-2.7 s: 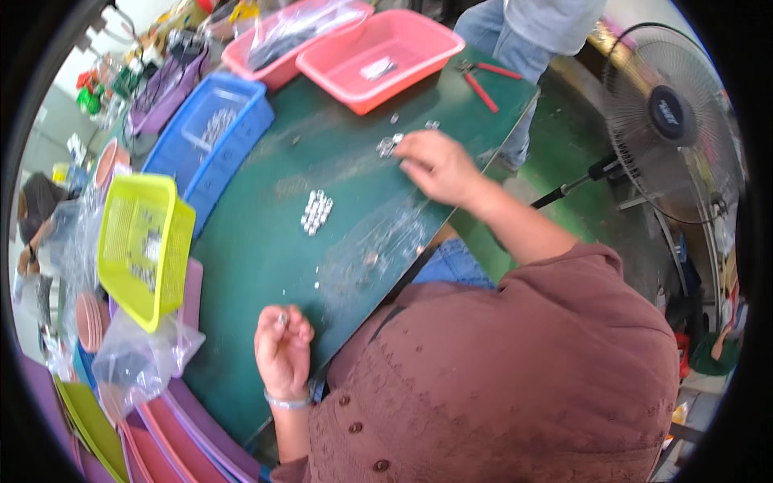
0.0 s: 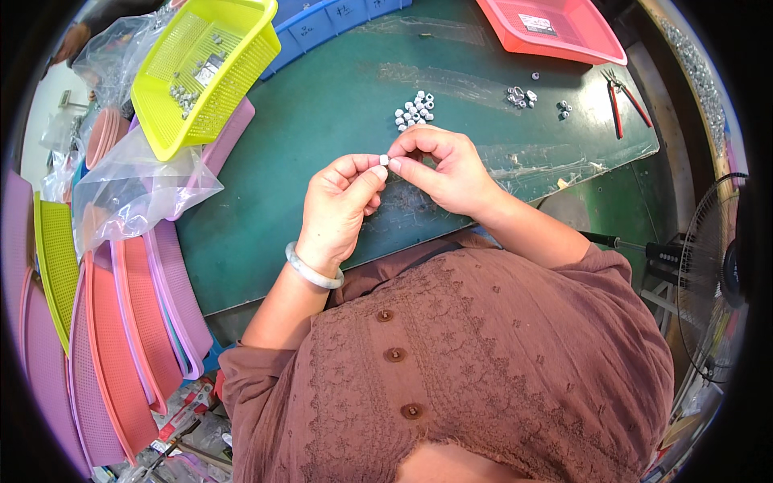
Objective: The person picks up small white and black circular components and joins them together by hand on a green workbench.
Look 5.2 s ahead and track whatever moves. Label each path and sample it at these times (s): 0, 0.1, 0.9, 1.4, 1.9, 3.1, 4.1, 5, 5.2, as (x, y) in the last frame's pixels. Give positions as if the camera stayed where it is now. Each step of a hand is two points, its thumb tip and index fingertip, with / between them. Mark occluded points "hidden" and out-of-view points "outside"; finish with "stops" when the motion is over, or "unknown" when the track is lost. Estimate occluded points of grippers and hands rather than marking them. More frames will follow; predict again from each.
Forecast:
small white and black bead: (384, 159) (384, 160) (380, 164) (381, 167) (383, 172) (387, 179) (365, 174) hidden hidden
small white and black bead: hidden hidden hidden hidden hidden hidden (401, 128) (379, 164) (380, 164)
right hand: (396, 163)/(394, 160) (396, 163)/(394, 160) (393, 168)/(393, 164) (396, 169)/(394, 167) (397, 172)/(398, 168) (401, 180)/(403, 176) (420, 129)/(407, 124) (394, 166)/(390, 159) (394, 166)/(391, 162)

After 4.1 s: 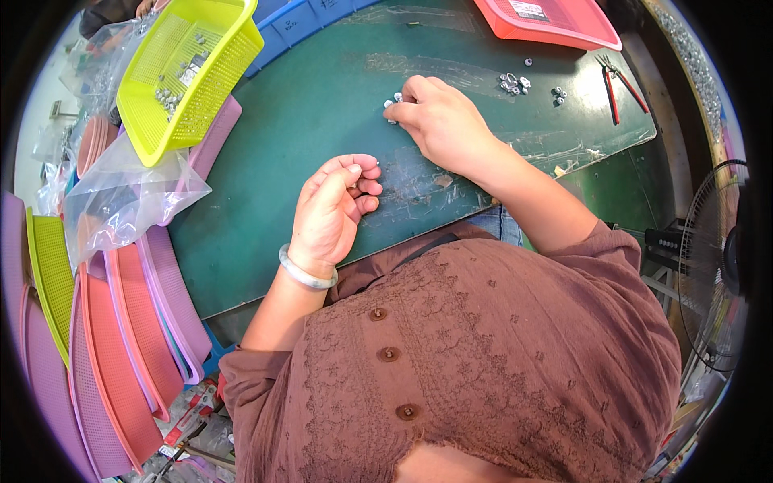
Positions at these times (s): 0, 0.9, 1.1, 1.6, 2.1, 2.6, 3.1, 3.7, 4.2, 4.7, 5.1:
small white and black bead: (391, 120) (369, 157) (370, 157) (372, 159) (371, 160) (373, 161) (377, 164) (380, 166) stops
left hand: (355, 170)/(367, 161) (360, 161)/(370, 162) (360, 162)/(371, 163) (362, 162)/(375, 166) (360, 163)/(373, 172) (362, 164)/(375, 169) (375, 171)/(380, 163) (379, 179)/(380, 157) stops
right hand: (411, 120)/(397, 115) (385, 159)/(380, 151) (385, 159)/(381, 155) (387, 158)/(386, 156) (387, 159)/(386, 156) (389, 162)/(391, 158) (393, 167)/(393, 161) (392, 168)/(392, 167) (391, 170)/(394, 166) (392, 169)/(395, 166) (394, 169)/(401, 166)

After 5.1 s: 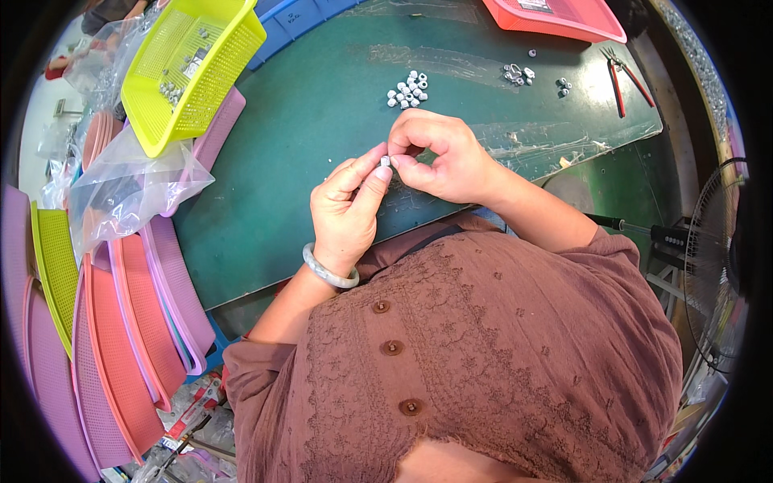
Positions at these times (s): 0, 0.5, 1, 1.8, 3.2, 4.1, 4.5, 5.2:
small white and black bead: (385, 161) (386, 160) (384, 160) (384, 161) (356, 166) hidden hidden hidden
left hand: (385, 172)/(384, 147) (388, 170)/(387, 151) (386, 172)/(385, 154) (388, 172)/(386, 154) (363, 165)/(372, 155) (366, 148)/(377, 152) (368, 153)/(384, 155) (371, 156)/(381, 154)
right hand: (397, 158)/(404, 155) (399, 157)/(405, 154) (396, 156)/(398, 150) (398, 161)/(400, 154) (410, 109)/(400, 97) (389, 147)/(371, 117) (390, 144)/(378, 125) (394, 149)/(393, 143)

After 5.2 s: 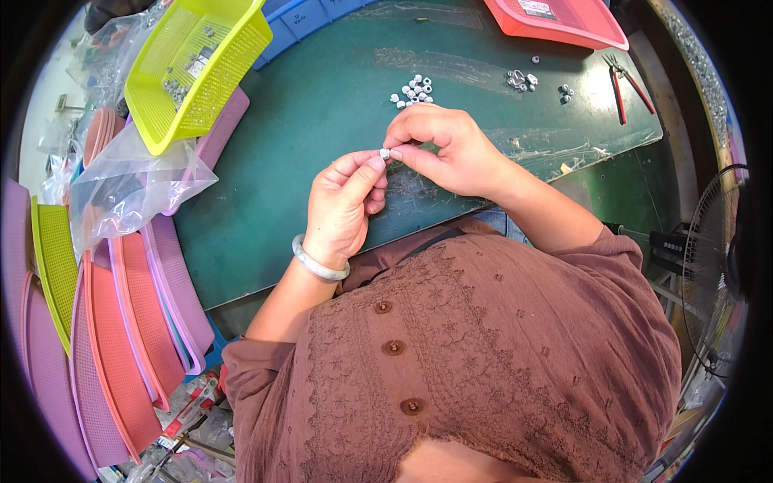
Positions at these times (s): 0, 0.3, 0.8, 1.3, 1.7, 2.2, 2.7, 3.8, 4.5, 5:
small white and black bead: (384, 153) (384, 155) (385, 154) (386, 152) (385, 154) (388, 156) (388, 158) (394, 163) (245, 88) hidden
left hand: (375, 159)/(384, 157) (377, 162)/(384, 157) (380, 163)/(383, 154) (381, 163)/(384, 152) (382, 163)/(386, 154) (386, 167)/(385, 152) (387, 169)/(386, 152) (394, 173)/(391, 155) (230, 79)/(242, 58) (292, 80)/(288, 64)
right hand: (398, 153)/(397, 146) (399, 153)/(396, 147) (400, 155)/(403, 149) (401, 156)/(406, 150) (402, 159)/(407, 154) (403, 159)/(406, 154) (406, 158)/(406, 154) (408, 161)/(412, 156) (414, 101)/(403, 91) (407, 116)/(398, 103)

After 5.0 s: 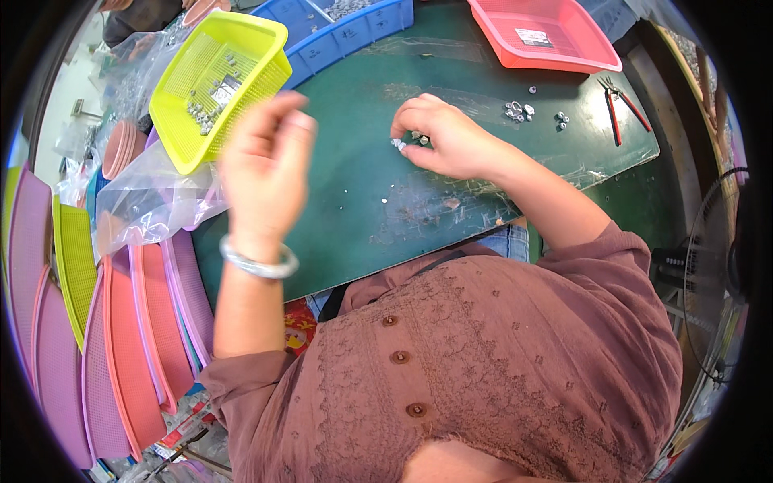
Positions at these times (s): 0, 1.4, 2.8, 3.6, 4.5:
small white and black bead: (397, 142) (379, 177) stops
left hand: (305, 119)/(301, 103) (373, 182)/(380, 187) (369, 181)/(381, 196) stops
right hand: (410, 149)/(401, 137) (390, 178)/(381, 173) (391, 176)/(381, 172) (393, 179)/(385, 176) (393, 179)/(388, 178)

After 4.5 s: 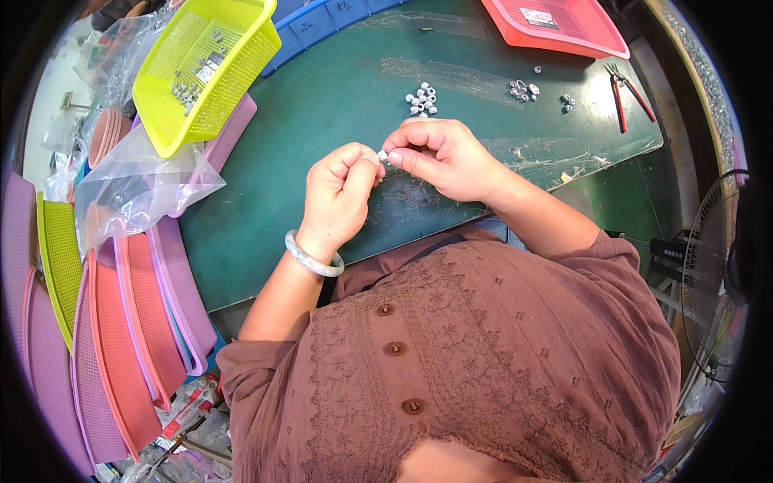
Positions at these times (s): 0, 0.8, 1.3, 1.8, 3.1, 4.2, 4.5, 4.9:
small white and black bead: (383, 155) (383, 157) (385, 157) (374, 164) hidden hidden hidden (357, 179)
left hand: (370, 160)/(379, 176) (377, 162)/(384, 177) (380, 165)/(391, 178) (369, 157)/(385, 162) (378, 160)/(387, 167) (378, 161)/(385, 165) (383, 164)/(386, 164) (388, 170)/(388, 159)
right hand: (393, 156)/(388, 155) (394, 156)/(386, 155) (395, 156)/(385, 160) (400, 159)/(378, 136) (401, 158)/(393, 156) stops

